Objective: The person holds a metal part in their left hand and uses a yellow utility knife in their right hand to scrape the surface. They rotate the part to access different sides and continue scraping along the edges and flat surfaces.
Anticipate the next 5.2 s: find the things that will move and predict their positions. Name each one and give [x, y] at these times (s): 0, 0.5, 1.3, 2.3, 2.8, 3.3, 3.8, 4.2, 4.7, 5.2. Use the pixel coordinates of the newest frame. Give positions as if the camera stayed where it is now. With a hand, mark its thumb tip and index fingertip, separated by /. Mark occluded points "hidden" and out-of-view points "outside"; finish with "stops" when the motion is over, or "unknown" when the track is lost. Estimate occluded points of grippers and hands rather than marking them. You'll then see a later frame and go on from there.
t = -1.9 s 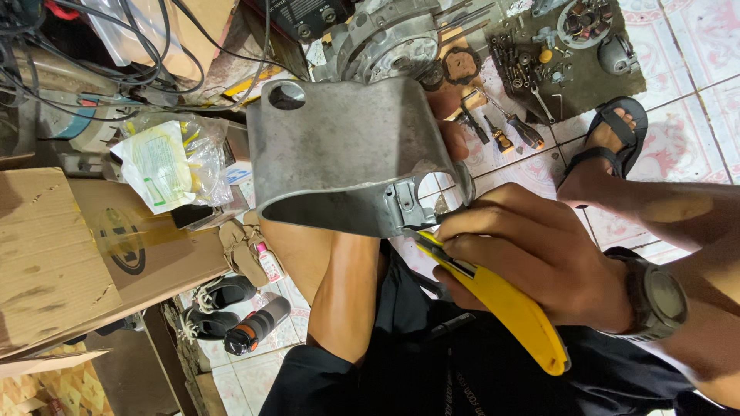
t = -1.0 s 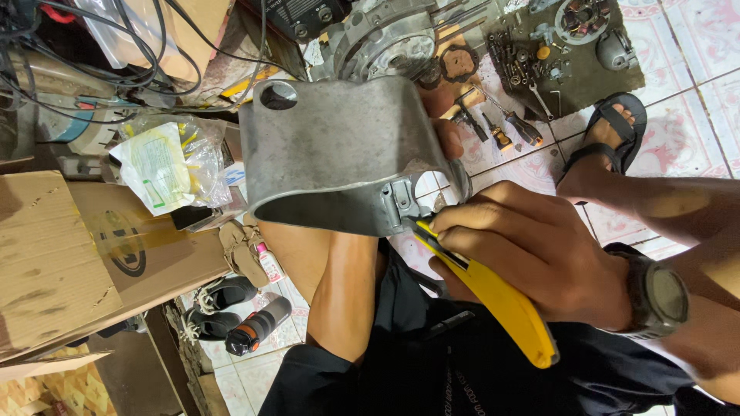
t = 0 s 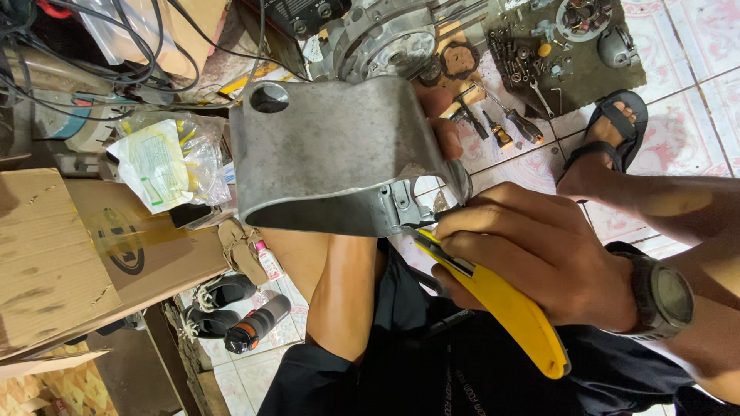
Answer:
gray metal engine cover: [338, 156] [339, 157] [340, 155] [341, 155] [338, 155] [347, 158] [351, 158] [343, 156] [343, 146] [372, 124]
yellow utility knife: [497, 297] [495, 299] [488, 297] [494, 299] [491, 298] [521, 302] [496, 297] [498, 293] [497, 288] [537, 279]
left hand: [330, 109]/[446, 106] [329, 108]/[444, 104] [326, 109]/[448, 100] [327, 106]/[425, 93] [321, 116]/[427, 91] [330, 104]/[429, 96] [331, 97]/[411, 90] [331, 105]/[437, 97] [353, 90]/[418, 97] [310, 141]/[349, 93]
right hand: [434, 285]/[453, 250] [433, 282]/[448, 251] [427, 280]/[449, 250] [432, 282]/[455, 249] [431, 283]/[451, 250] [452, 288]/[460, 249] [436, 282]/[444, 247] [433, 284]/[448, 249] [438, 281]/[448, 246] [456, 268]/[475, 227]

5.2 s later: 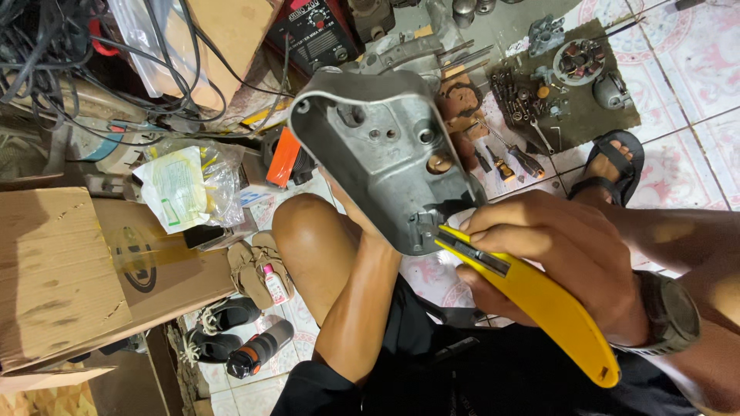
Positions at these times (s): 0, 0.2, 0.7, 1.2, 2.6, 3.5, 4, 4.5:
gray metal engine cover: [384, 156] [387, 157] [404, 164] [415, 167] [414, 168] [413, 164] [413, 119] [403, 170]
yellow utility knife: [532, 294] [532, 275] [547, 210] [499, 176] [485, 173] [484, 179] [592, 178] [572, 184]
left hand: [328, 170]/[364, 129] [331, 166]/[400, 119] [344, 175]/[404, 132] [366, 184]/[434, 157] [374, 185]/[422, 151] [378, 184]/[418, 150] [431, 156]/[360, 81] [355, 152]/[405, 149]
right hand: [460, 283]/[476, 246] [461, 266]/[476, 230] [484, 208]/[506, 158] [460, 170]/[477, 128] [454, 162]/[464, 138] [448, 167]/[464, 151] [526, 133]/[547, 121] [528, 168]/[538, 140]

